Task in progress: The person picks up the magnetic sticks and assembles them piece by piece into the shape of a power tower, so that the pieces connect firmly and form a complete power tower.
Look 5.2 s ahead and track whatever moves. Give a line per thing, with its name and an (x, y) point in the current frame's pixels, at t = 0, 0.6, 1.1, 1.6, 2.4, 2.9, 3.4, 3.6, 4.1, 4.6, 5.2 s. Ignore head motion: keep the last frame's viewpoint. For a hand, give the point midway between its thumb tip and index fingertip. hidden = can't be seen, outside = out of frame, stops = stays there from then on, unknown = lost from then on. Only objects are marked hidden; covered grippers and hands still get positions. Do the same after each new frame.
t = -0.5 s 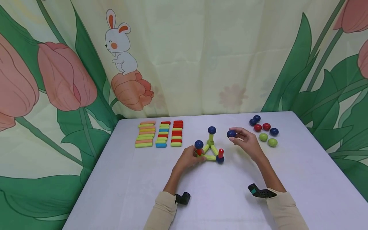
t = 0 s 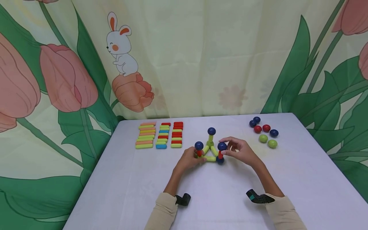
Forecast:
dark blue magnetic ball: (222, 146) (223, 148) (222, 147) (222, 149) (219, 153) (219, 153) (219, 153) (219, 153) (219, 153) (218, 156) (218, 158)
long lime green stick: (144, 146) (144, 146) (144, 146) (146, 145) (160, 140) (192, 137) (200, 140) (202, 141) (204, 144) (206, 145) (211, 145)
left hand: (207, 158) (202, 159) (163, 146) (147, 147) (162, 145) (195, 141) (200, 145) (201, 146) (201, 146) (166, 141) (146, 146)
right hand: (224, 147) (222, 156) (223, 160) (223, 161) (220, 135) (216, 134) (215, 133) (214, 133) (211, 135) (214, 143) (220, 146)

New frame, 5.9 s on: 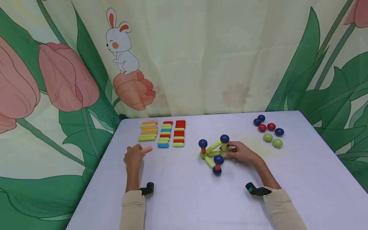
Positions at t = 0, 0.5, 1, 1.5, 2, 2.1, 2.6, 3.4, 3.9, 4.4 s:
magnetic stick and ball tower: (214, 155) (216, 152) (216, 150) (216, 151) (216, 151) (216, 151) (216, 151) (215, 150) (215, 148) (211, 147)
dark blue magnetic ball: (219, 160) (215, 156) (209, 153) (210, 153) (209, 154) (209, 154) (208, 153) (206, 152) (205, 149) (200, 144)
long peach stick: (146, 150) (154, 146) (193, 147) (202, 148) (205, 146) (206, 145) (206, 145) (207, 143) stops
long lime green stick: (147, 139) (147, 139) (147, 139) (147, 139) (147, 139) (147, 139) (147, 139) (147, 139) (146, 145) (156, 150)
left hand: (145, 153) (156, 151) (196, 149) (206, 151) (209, 150) (209, 150) (207, 149) (150, 140) (147, 145) (158, 153)

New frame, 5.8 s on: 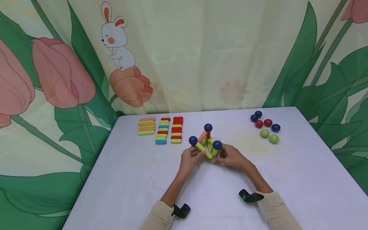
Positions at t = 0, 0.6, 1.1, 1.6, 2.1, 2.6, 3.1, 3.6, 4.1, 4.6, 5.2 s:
short light blue stick: (160, 142) (160, 142) (160, 142) (160, 142) (162, 147) (179, 132) (194, 128) (201, 133) stops
left hand: (206, 151) (205, 149) (203, 153) (165, 144) (166, 149) (181, 132) (196, 129) (204, 132) (199, 131) (180, 141) (178, 147)
right hand: (216, 157) (216, 157) (216, 157) (213, 157) (213, 156) (214, 155) (214, 156) (213, 156) (214, 156) (215, 156) (218, 146)

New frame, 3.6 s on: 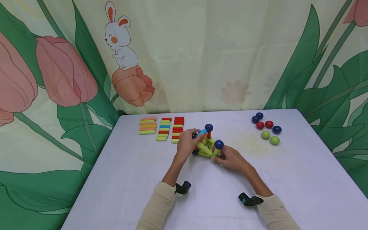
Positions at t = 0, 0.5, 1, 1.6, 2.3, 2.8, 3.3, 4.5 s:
dark blue magnetic ball: (194, 140) (194, 140) (194, 140) (194, 140) (194, 140) hidden hidden (212, 155)
long peach stick: (203, 137) (203, 137) (203, 137) (203, 137) (203, 137) hidden hidden (204, 156)
short light blue stick: (202, 133) (202, 134) (202, 133) (202, 133) (202, 133) (202, 133) (202, 133) (206, 145)
short lime green stick: (175, 141) (175, 141) (175, 141) (176, 146) (192, 134) (202, 138) (207, 143) (216, 146)
left hand: (205, 133) (200, 131) (181, 141) (179, 147) (196, 134) (204, 138) (209, 142) (181, 143)
right hand: (214, 156) (215, 156) (216, 156) (220, 147) (222, 145) (222, 145) (220, 145) (225, 137)

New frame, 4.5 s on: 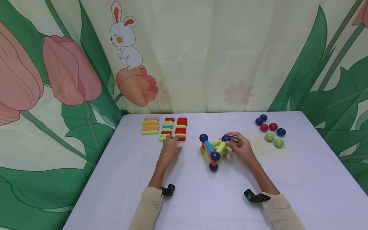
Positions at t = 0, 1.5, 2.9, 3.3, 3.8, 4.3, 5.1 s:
dark blue magnetic ball: (215, 156) (214, 160) (215, 160) (214, 160) (208, 157) (203, 147) (203, 146)
short light blue stick: (209, 146) (208, 150) (207, 151) (208, 151) (206, 146) (207, 137) (207, 137)
short red stick: (181, 139) (207, 132) (213, 141) (213, 141) (215, 140) (218, 136) (218, 136)
short lime green stick: (164, 136) (164, 136) (164, 136) (164, 136) (167, 136) (174, 144) (210, 122)
left hand: (184, 143) (209, 132) (208, 139) (187, 142) (168, 141) (176, 145) (212, 122)
right hand: (229, 138) (227, 141) (224, 151) (224, 155) stops

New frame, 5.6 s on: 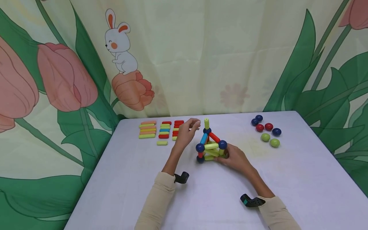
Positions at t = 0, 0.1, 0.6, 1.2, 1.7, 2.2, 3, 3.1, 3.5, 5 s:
dark blue magnetic ball: (200, 148) (200, 147) (200, 147) (199, 145) (200, 144) (200, 143) (199, 141) (200, 140) (195, 138) (191, 136)
short lime green stick: (211, 146) (211, 146) (211, 146) (211, 145) (211, 144) (211, 144) (211, 142) (210, 142) (205, 141) hidden
short lime green stick: (174, 139) (174, 139) (174, 139) (181, 140) (193, 133) (199, 136) (199, 134) (199, 133) (195, 131) (192, 130)
short lime green stick: (162, 143) (162, 143) (162, 143) (162, 143) (162, 143) (162, 143) (163, 145) (163, 145) (163, 146) (213, 143)
left hand: (202, 123) (197, 126) (182, 139) (184, 142) (195, 132) (201, 135) (171, 139) (168, 141) (168, 149) (216, 140)

